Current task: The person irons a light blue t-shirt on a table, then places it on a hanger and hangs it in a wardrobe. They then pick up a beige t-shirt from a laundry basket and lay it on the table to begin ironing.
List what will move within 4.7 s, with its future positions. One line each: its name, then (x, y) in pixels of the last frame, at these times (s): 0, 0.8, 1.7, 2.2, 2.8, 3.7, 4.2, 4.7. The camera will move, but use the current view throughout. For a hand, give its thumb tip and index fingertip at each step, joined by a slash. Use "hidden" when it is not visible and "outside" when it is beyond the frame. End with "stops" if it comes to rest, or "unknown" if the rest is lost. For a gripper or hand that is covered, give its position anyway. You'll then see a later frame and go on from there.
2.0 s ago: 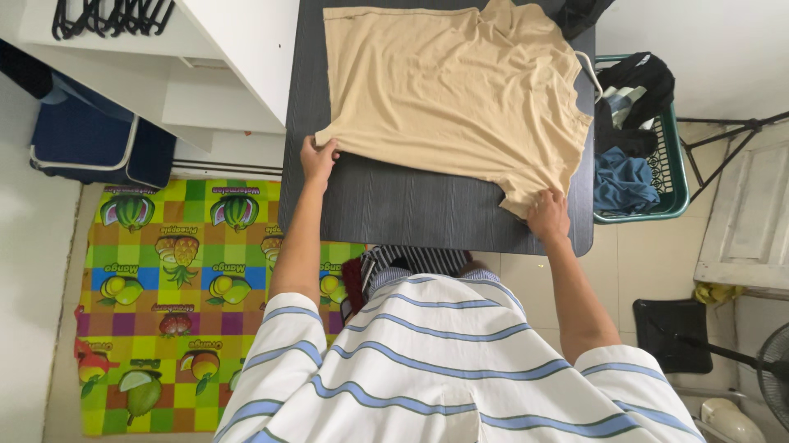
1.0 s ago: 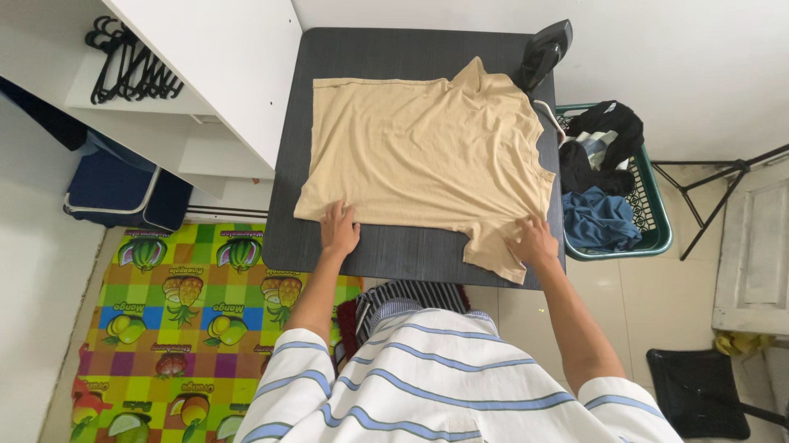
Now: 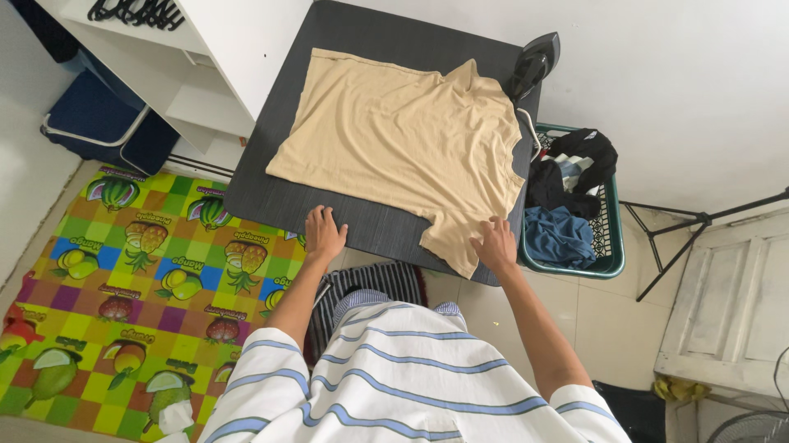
beige t-shirt: (401, 140) (397, 135) (382, 121) (392, 127) (385, 154) (388, 134) (384, 115) (376, 128)
left hand: (345, 226)/(328, 209) (284, 196)/(273, 194) (283, 160)/(285, 147) (295, 109)/(293, 104) (314, 69)/(307, 61) (364, 86)/(361, 67) (333, 123)/(330, 100) (306, 149)/(302, 119)
right hand: (472, 241)/(481, 224) (453, 229)/(459, 216) (414, 207)/(417, 192) (443, 163)/(451, 158) (466, 123)/(474, 107) (468, 120)/(477, 108) (437, 163)/(456, 151) (426, 188)/(449, 181)

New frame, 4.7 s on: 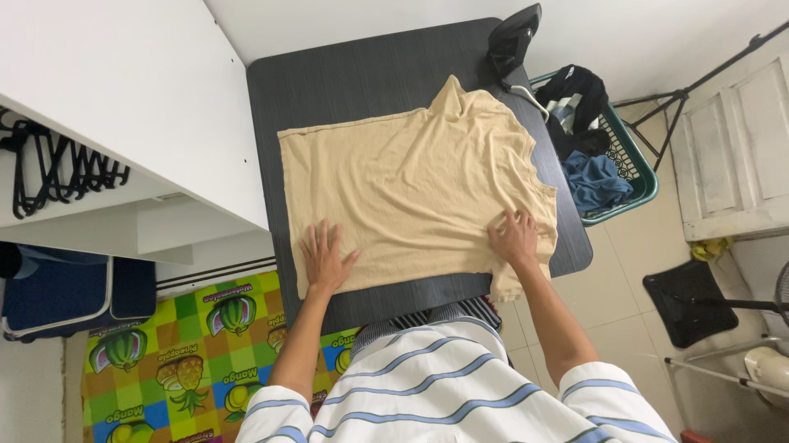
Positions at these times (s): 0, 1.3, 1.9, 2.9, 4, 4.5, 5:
beige t-shirt: (413, 197) (440, 182) (456, 194) (449, 195) (448, 194) (442, 191) (444, 173)
left hand: (357, 252)/(337, 225) (462, 111)/(453, 97) (469, 106)/(476, 96) (463, 76)/(453, 71) (428, 138)/(409, 120) (416, 157)/(391, 138) (385, 223)/(363, 209)
right hand: (490, 228)/(507, 210) (526, 116)/(529, 107) (495, 111)/(494, 93) (508, 86)/(513, 81) (514, 134)/(515, 113) (515, 140)/(516, 120) (521, 192)/(521, 177)

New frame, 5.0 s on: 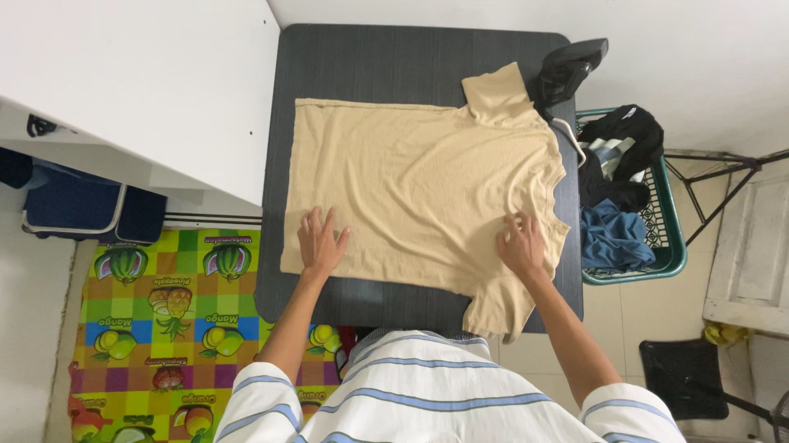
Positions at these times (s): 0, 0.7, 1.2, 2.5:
beige t-shirt: (425, 194) (400, 218) (412, 208) (399, 205)
left hand: (349, 230)/(331, 209) (293, 263)/(263, 241) (291, 269)/(278, 264) (284, 263)/(276, 250)
right hand: (501, 237)/(507, 220) (434, 306)/(444, 289) (446, 305)/(451, 290) (449, 315)/(459, 293)

